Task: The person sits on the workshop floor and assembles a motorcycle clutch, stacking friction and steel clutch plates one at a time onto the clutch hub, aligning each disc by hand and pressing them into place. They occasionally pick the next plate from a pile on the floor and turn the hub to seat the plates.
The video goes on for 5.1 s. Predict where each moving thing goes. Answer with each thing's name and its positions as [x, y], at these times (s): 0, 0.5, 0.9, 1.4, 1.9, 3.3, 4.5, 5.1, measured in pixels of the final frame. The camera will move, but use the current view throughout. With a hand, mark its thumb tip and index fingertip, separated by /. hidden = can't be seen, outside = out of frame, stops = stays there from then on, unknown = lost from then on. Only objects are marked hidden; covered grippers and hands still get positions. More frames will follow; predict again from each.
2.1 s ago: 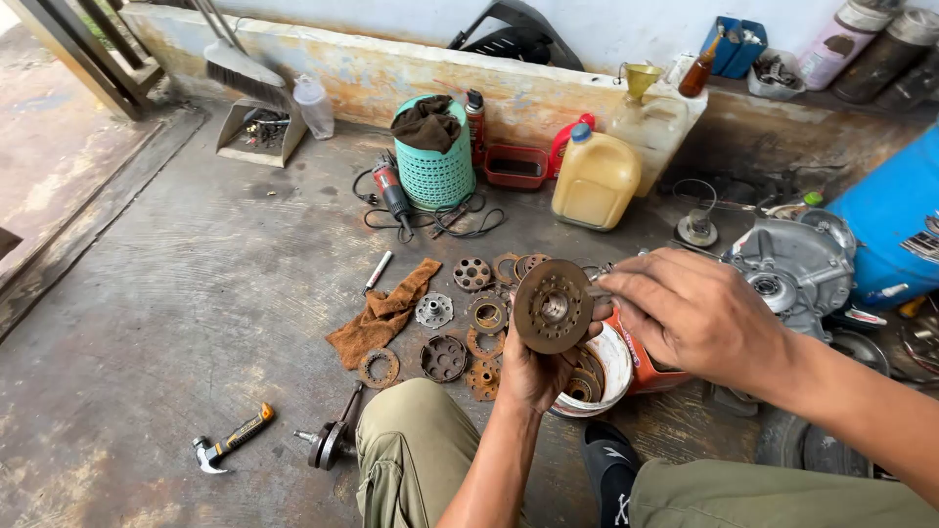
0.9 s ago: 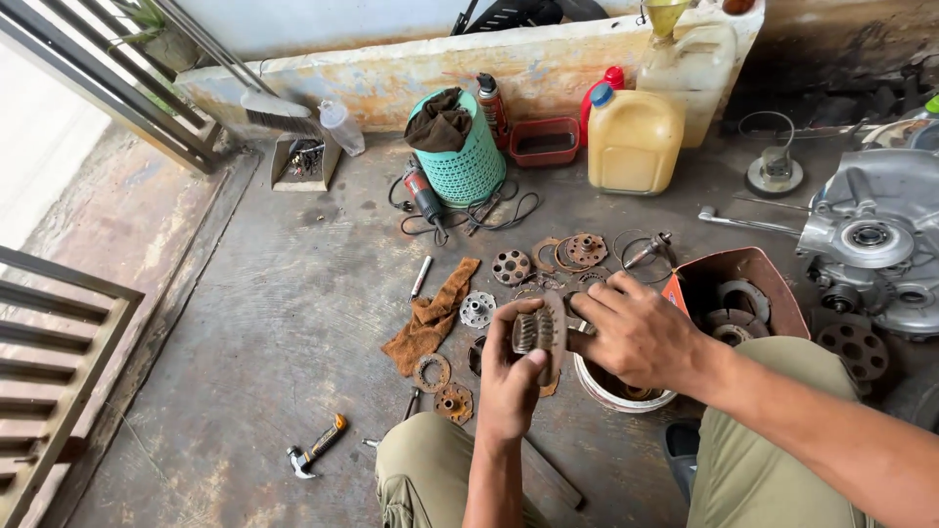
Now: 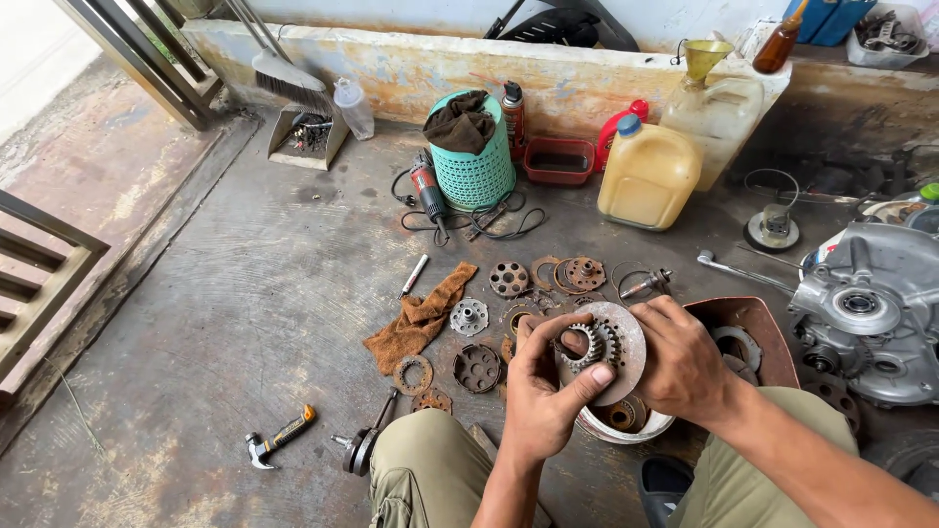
rusty clutch hub disc with gear: [599, 351] [592, 347] [566, 330] [561, 327] [574, 331] [583, 350] [583, 342] [575, 324]
small piece of sandpaper: [572, 342] [562, 335] [598, 312] [650, 280] [644, 285] [609, 339] [637, 305] [627, 309]
left hand: [612, 373]/[588, 320] [635, 401]/[598, 312] [594, 355]/[573, 303] [610, 359]/[550, 286] [618, 366]/[559, 289] [625, 383]/[571, 312] [623, 392]/[572, 309] [593, 364]/[557, 286]
right hand: [613, 355]/[612, 336] [599, 366]/[598, 342] [603, 355]/[613, 358] [664, 296]/[654, 282] [657, 303]/[655, 283] [641, 333]/[601, 330] [639, 319]/[643, 301] [617, 327]/[625, 307]

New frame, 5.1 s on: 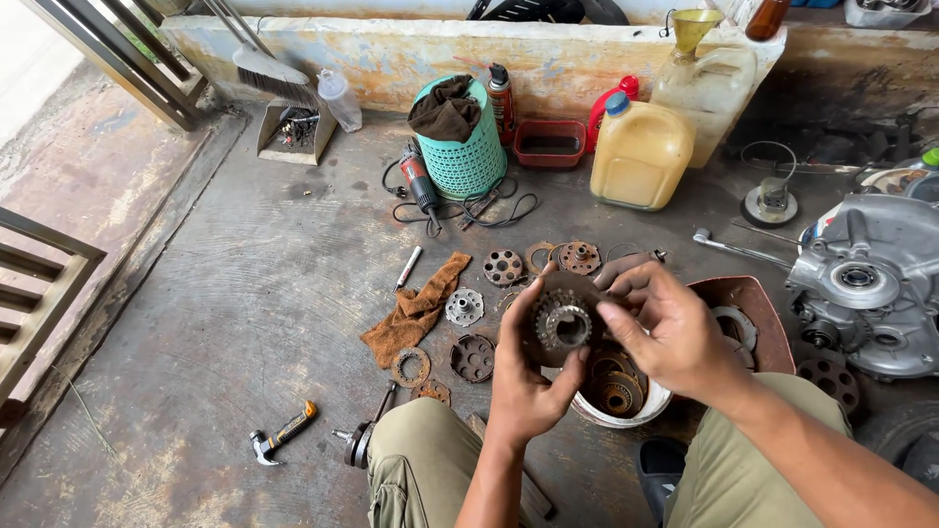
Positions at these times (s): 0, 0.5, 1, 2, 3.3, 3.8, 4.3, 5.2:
small piece of sandpaper: [616, 299] [621, 306] [581, 321] [612, 283] [591, 315] [591, 313] [593, 315] [592, 323]
left hand: [582, 358]/[542, 280] [573, 365]/[548, 309] [586, 359]/[551, 307] [580, 364]/[542, 295] [601, 353]/[547, 285] [602, 349]/[537, 283] [601, 350]/[538, 285] [594, 372]/[514, 273]
right hand: [606, 318]/[614, 298] [610, 319]/[620, 305] [599, 330]/[588, 312] [635, 297]/[612, 283] [606, 308]/[589, 316] [608, 304]/[591, 313] [606, 307]/[597, 312] [599, 326]/[593, 320]

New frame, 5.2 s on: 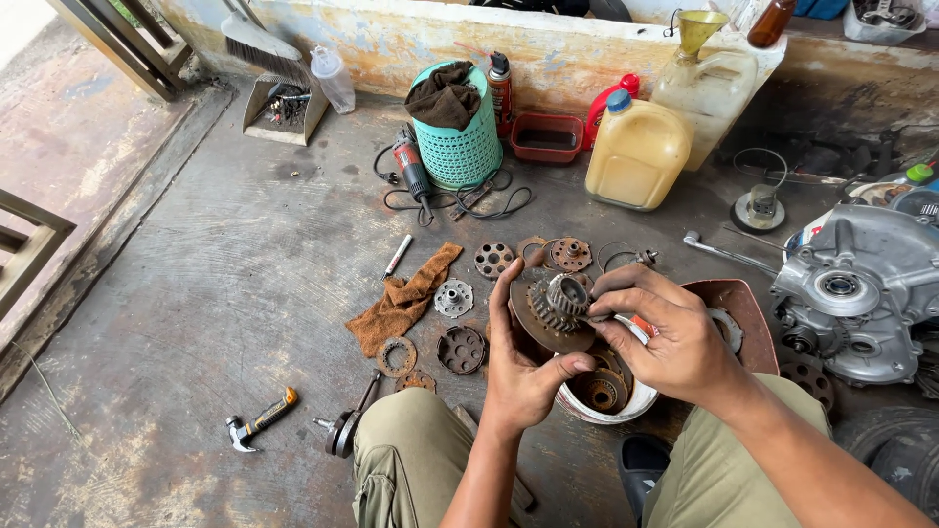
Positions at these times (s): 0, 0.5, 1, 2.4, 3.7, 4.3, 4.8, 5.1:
rusty clutch hub disc with gear: [555, 308] [558, 308] [562, 309] [561, 308] [529, 298] [544, 306] [546, 308] [546, 314]
small piece of sandpaper: [593, 314] [590, 312] [594, 313] [600, 306] [611, 298] [599, 298] [593, 292] [597, 311]
left hand: [593, 363]/[515, 259] [598, 360]/[519, 262] [602, 364]/[523, 262] [597, 372]/[521, 259] [528, 311]/[507, 272] [551, 311]/[527, 285] [559, 312]/[526, 289] [549, 320]/[518, 292]
right hand: [599, 317]/[594, 311] [604, 320]/[586, 325] [605, 312]/[587, 324] [615, 326]/[623, 308] [609, 310]/[611, 295] [594, 311]/[593, 278] [592, 303]/[597, 292] [591, 323]/[606, 330]

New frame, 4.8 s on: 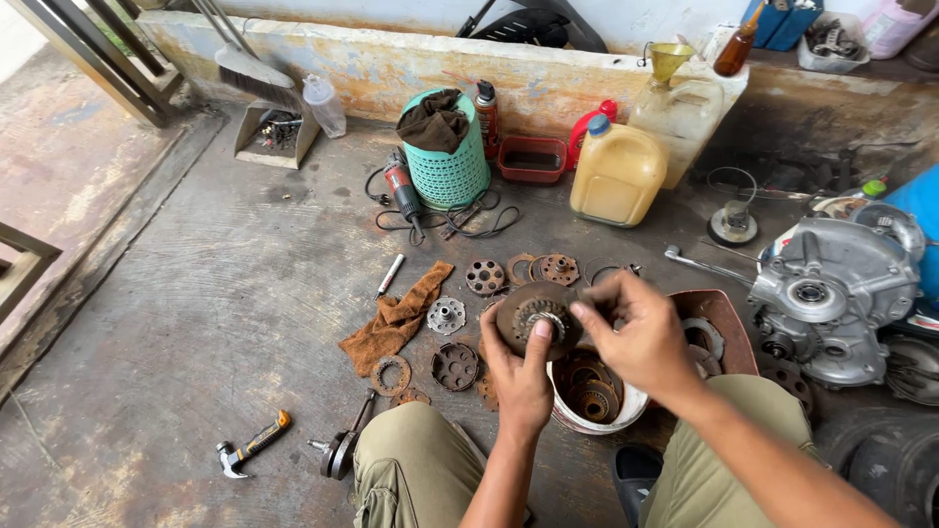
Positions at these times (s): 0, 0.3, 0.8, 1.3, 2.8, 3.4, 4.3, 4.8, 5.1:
rusty clutch hub disc with gear: [538, 320] [539, 326] [538, 322] [553, 333] [578, 351] [531, 340] [525, 320] stops
small piece of sandpaper: [582, 304] [587, 321] [581, 321] [589, 315] [590, 313] [620, 299] [564, 340] [559, 341] [549, 362]
left hand: [551, 323]/[519, 303] [542, 332]/[511, 306] [543, 331]/[511, 303] [566, 344]/[533, 307] [597, 366]/[570, 329] [518, 338]/[518, 306] [529, 328]/[525, 312] [520, 317]/[506, 306] [522, 313]/[509, 293]
right hand: [581, 314]/[586, 303] [582, 333]/[596, 339] [581, 333]/[594, 337] [588, 330]/[603, 328] [591, 314]/[605, 314] [622, 304]/[628, 287] [565, 347]/[572, 333] [559, 346]/[553, 337] [571, 364]/[547, 347]

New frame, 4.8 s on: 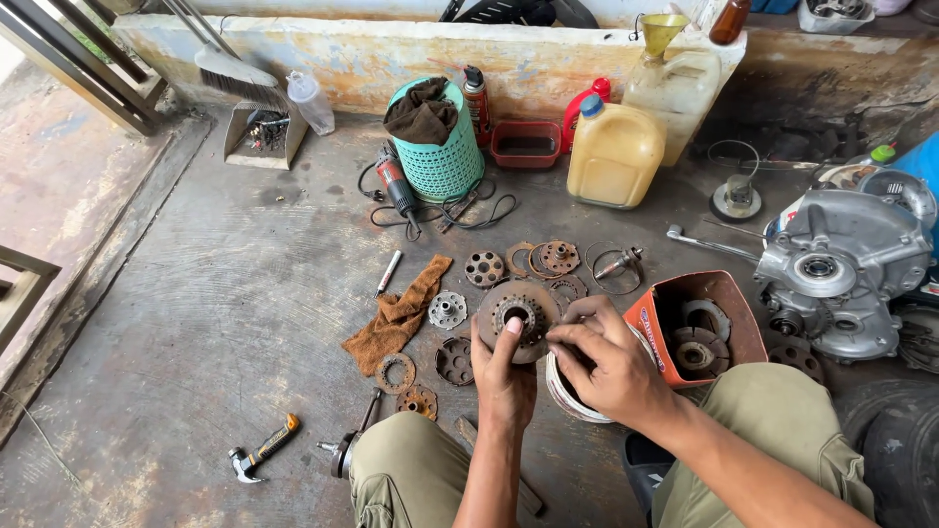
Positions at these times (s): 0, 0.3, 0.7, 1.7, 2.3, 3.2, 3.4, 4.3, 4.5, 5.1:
rusty clutch hub disc with gear: [518, 320] [516, 316] [534, 319] [594, 338] [618, 348] [617, 361] [612, 368] [616, 345] [616, 341] [606, 342]
small piece of sandpaper: [558, 343] [548, 365] [565, 370] hidden hidden hidden hidden [729, 340] [759, 321] [700, 338]
left hand: [516, 320]/[502, 308] [517, 316]/[504, 294] [532, 317]/[528, 297] [602, 330]/[575, 302] [629, 341]/[593, 316] [621, 344]/[600, 321] [616, 351]/[595, 327] [606, 337]/[589, 315] [601, 336]/[594, 312] [606, 347]/[576, 310]
right hand: [558, 348]/[551, 339] [571, 366]/[545, 350] [579, 370]/[572, 364] [672, 394]/[629, 374] [686, 405]/[658, 388] [686, 420]/[652, 394] [687, 398]/[661, 382] [742, 356]/[725, 345] [774, 333]/[774, 322] [717, 349]/[704, 333]

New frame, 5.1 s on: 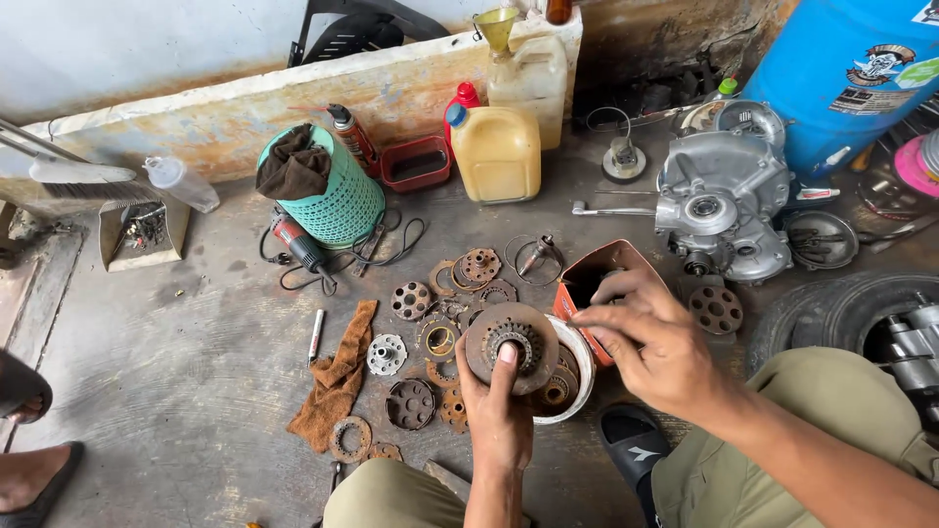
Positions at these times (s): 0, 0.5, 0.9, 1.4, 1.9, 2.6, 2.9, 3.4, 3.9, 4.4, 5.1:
rusty clutch hub disc with gear: [511, 348] [495, 337] [469, 353] [472, 368] [466, 359] [490, 361] [473, 360] [466, 368] stops
small piece of sandpaper: [578, 323] [537, 331] [523, 337] [530, 328] [508, 351] [511, 332] [501, 334] [488, 340] [489, 342] [497, 353] [502, 355]
left hand: [508, 354]/[478, 325] [479, 343]/[461, 325] [457, 360]/[434, 342] [472, 372]/[447, 351] [467, 362]/[438, 345] [503, 366]/[467, 346] [487, 360]/[448, 342] [477, 368]/[444, 347] [483, 373]/[449, 350] [470, 372]/[440, 353] [475, 373]/[444, 352]
right hand: [596, 328]/[578, 318] [540, 342]/[536, 329] [527, 352]/[520, 296] [539, 339]/[531, 319] [513, 364]/[507, 345] [513, 338]/[523, 341] [503, 347]/[514, 347] [488, 346]/[503, 352] [490, 341]/[514, 358] [500, 361]/[522, 367] [504, 363]/[526, 372]

